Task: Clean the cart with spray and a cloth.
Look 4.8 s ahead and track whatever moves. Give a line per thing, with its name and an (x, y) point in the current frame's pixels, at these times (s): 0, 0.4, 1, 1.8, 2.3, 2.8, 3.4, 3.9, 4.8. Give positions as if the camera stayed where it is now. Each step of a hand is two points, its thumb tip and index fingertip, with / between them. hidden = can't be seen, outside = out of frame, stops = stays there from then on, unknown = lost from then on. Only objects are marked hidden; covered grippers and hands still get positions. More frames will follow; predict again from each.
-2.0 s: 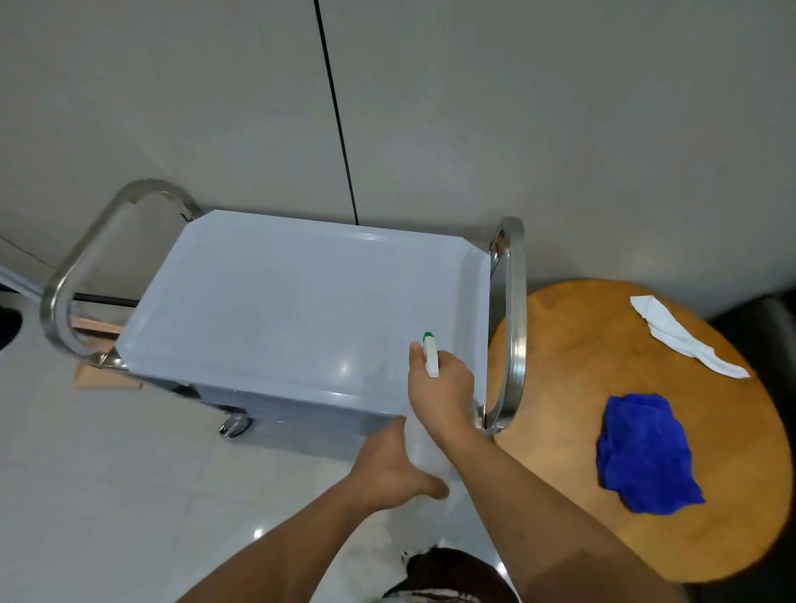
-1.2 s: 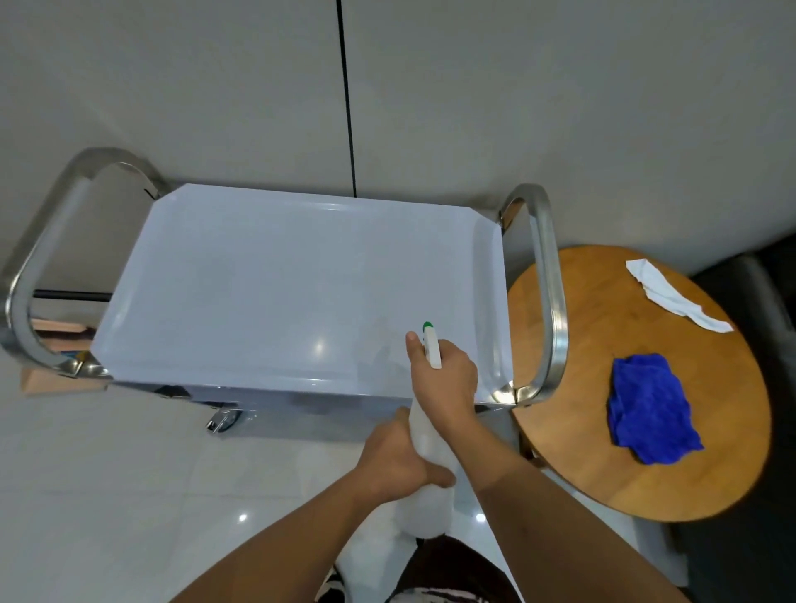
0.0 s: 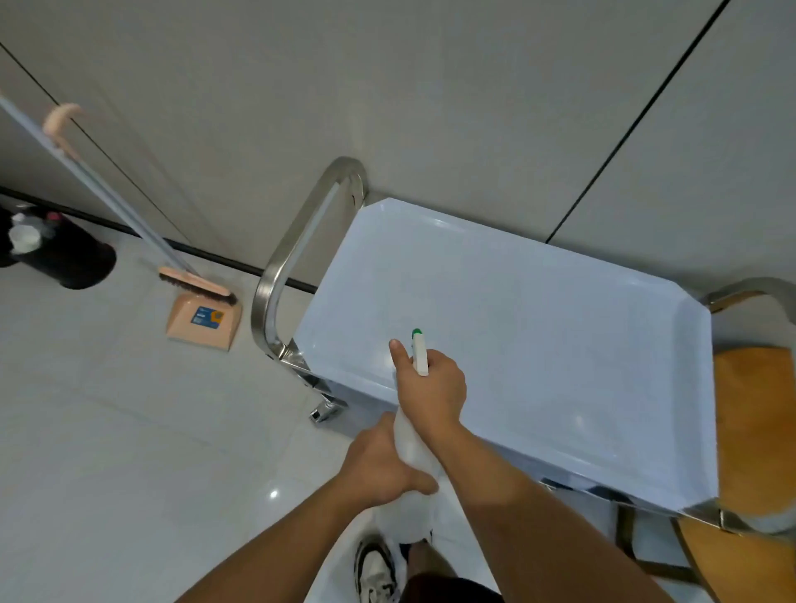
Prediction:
translucent spray bottle with green nozzle: (410, 440) (375, 406) (329, 484) (349, 465) (357, 455) (387, 449) (439, 475) (491, 496) (502, 548)
left hand: (440, 488)/(413, 426) (405, 442)/(381, 391) (343, 542)/(339, 474) (358, 497)/(352, 457) (371, 488)/(365, 444) (394, 480)/(389, 439) (446, 509)/(440, 466) (493, 533)/(492, 485) (502, 585)/(502, 531)
right hand: (398, 339)/(413, 379) (346, 311)/(363, 342) (322, 386)/(332, 412) (353, 400)/(353, 421) (361, 388)/(360, 414) (396, 380)/(396, 402) (455, 411)/(452, 435) (522, 438)/(512, 456) (533, 494)/(525, 509)

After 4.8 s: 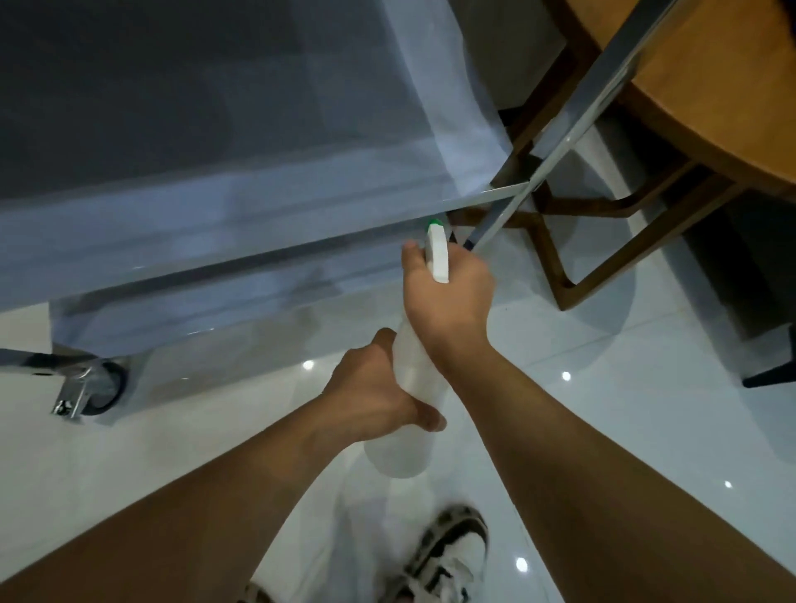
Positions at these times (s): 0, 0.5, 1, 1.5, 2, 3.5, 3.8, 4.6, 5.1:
translucent spray bottle with green nozzle: (417, 363) (386, 349) (388, 325) (373, 331) (302, 342) outside hidden hidden hidden
left hand: (449, 417)/(411, 343) (416, 386)/(387, 338) (413, 355)/(391, 315) (400, 364)/(379, 319) (334, 376)/(315, 330) outside unknown
right hand: (414, 237)/(414, 270) (367, 272)/(372, 297) (367, 254)/(373, 276) (339, 256)/(351, 286) (239, 280)/(264, 293) unknown

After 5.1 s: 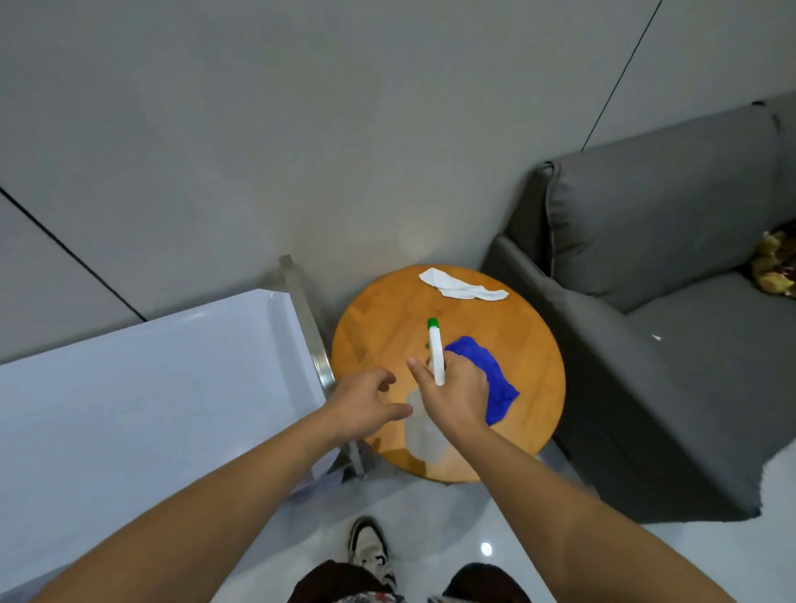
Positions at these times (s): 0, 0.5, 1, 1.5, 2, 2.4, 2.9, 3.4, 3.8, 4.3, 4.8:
translucent spray bottle with green nozzle: (429, 404) (416, 368) (421, 375) stops
blue cloth: (485, 379) (485, 379) (468, 379) (465, 400) (408, 491) (274, 502) (285, 445) (303, 428) (305, 422) (294, 366) (284, 317)
left hand: (414, 403)/(396, 373) (404, 378)/(394, 364) (438, 406)/(422, 397) (448, 431)/(432, 424) (381, 498)/(359, 480) outside/(122, 578) (206, 507)/(188, 492) (213, 458)/(201, 430) (212, 447)/(204, 376) (211, 452)/(212, 371) (213, 448)/(212, 369)
right hand: (411, 354)/(429, 376) (408, 348)/(416, 350) (454, 387)/(459, 362) (465, 401)/(461, 372) (417, 496)/(399, 460) (256, 550)/(231, 495) (266, 454)/(254, 419) (241, 452)/(255, 405) (235, 441)/(258, 391) (225, 363)/(253, 330) (219, 316)/(244, 292)

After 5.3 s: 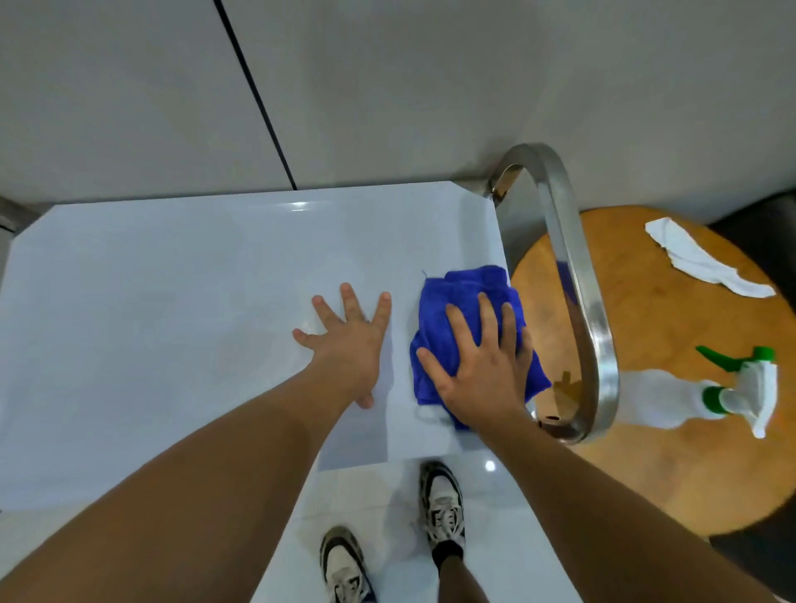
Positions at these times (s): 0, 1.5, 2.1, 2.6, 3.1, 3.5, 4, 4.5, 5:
blue cloth: (475, 344) (386, 229) (352, 363) (319, 396) (290, 239) (274, 263) (205, 427) (186, 305) (169, 245)
left hand: (367, 404)/(380, 291) (289, 331)/(267, 257) (291, 338)/(271, 259) (285, 318)/(269, 259) (165, 322)/(170, 262) (170, 321)/(174, 262) (170, 319)/(172, 258) (121, 309)/(139, 257) (32, 369)/(15, 345)
right hand: (426, 350)/(454, 310) (338, 226)/(362, 195) (299, 375)/(327, 332) (258, 406)/(295, 361) (237, 237)/(270, 203) (223, 261)/(259, 230) (144, 434)/(195, 392) (126, 314)/(160, 272) (116, 259)/(146, 220)

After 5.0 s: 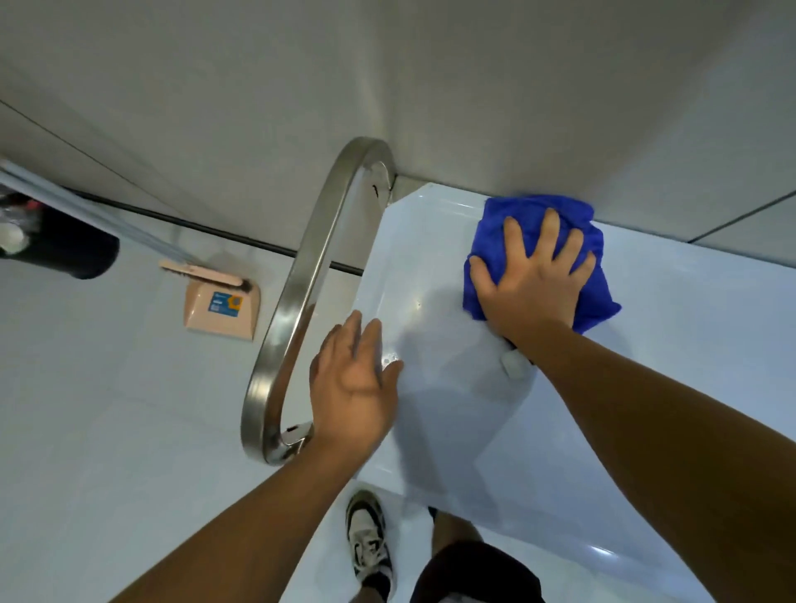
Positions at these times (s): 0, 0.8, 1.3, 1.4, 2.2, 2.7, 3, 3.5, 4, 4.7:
blue cloth: (537, 265) (402, 464) (406, 349) (418, 311) (429, 237) (485, 255) (579, 278) outside outside outside
left hand: (397, 355)/(378, 320) (374, 352)/(372, 331) (339, 340)/(341, 316) (355, 349)/(358, 328) (447, 336)/(372, 261) (452, 334)/(432, 275) (562, 372)/(533, 309) (795, 483)/(778, 369) (781, 485)/(751, 374) (691, 437)/(668, 400)
right hand: (480, 262)/(514, 228) (331, 482)/(368, 429) (346, 360)/(368, 310) (357, 316)/(385, 272) (379, 219)/(406, 183) (434, 238)/(465, 201) (528, 262)/(557, 226) outside outside outside

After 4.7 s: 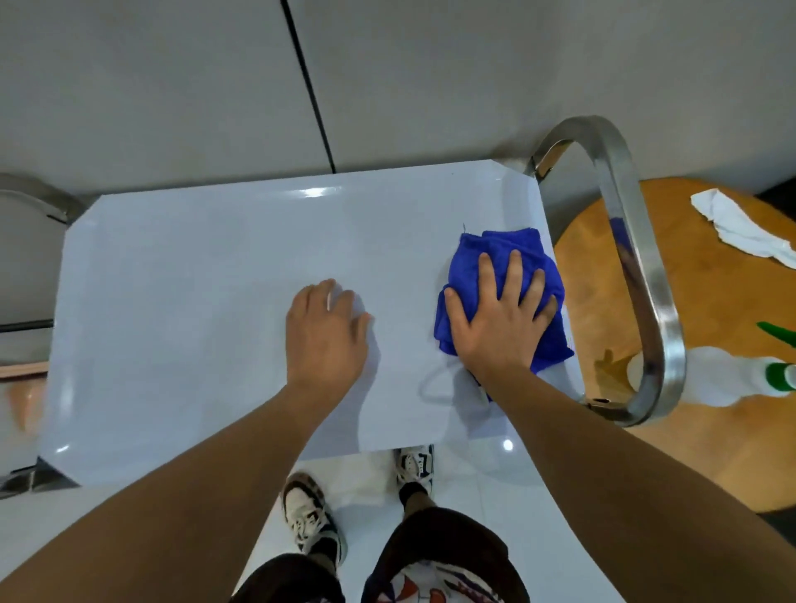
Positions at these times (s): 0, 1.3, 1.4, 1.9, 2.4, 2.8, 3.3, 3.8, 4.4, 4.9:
blue cloth: (502, 302) (68, 459) (80, 461) (145, 440) (341, 408) (500, 391) (542, 412) (467, 483) (475, 396) (475, 366)
left hand: (362, 318)/(345, 298) (41, 565)/(56, 519) (41, 561)/(66, 525) (113, 522)/(137, 508) (318, 479)/(331, 482) (486, 454)/(489, 460) (488, 486)/(502, 472) (404, 499)/(412, 470) (435, 381)/(430, 360) (435, 362)/(425, 319)
right hand: (452, 293)/(489, 261) (20, 511)/(22, 446) (53, 510)/(32, 462) (156, 481)/(103, 448) (348, 459)/(305, 414) (491, 436)/(479, 387) (523, 432)/(530, 408) (470, 508)/(476, 471) (438, 404)/(464, 369) (434, 365)/(462, 325)

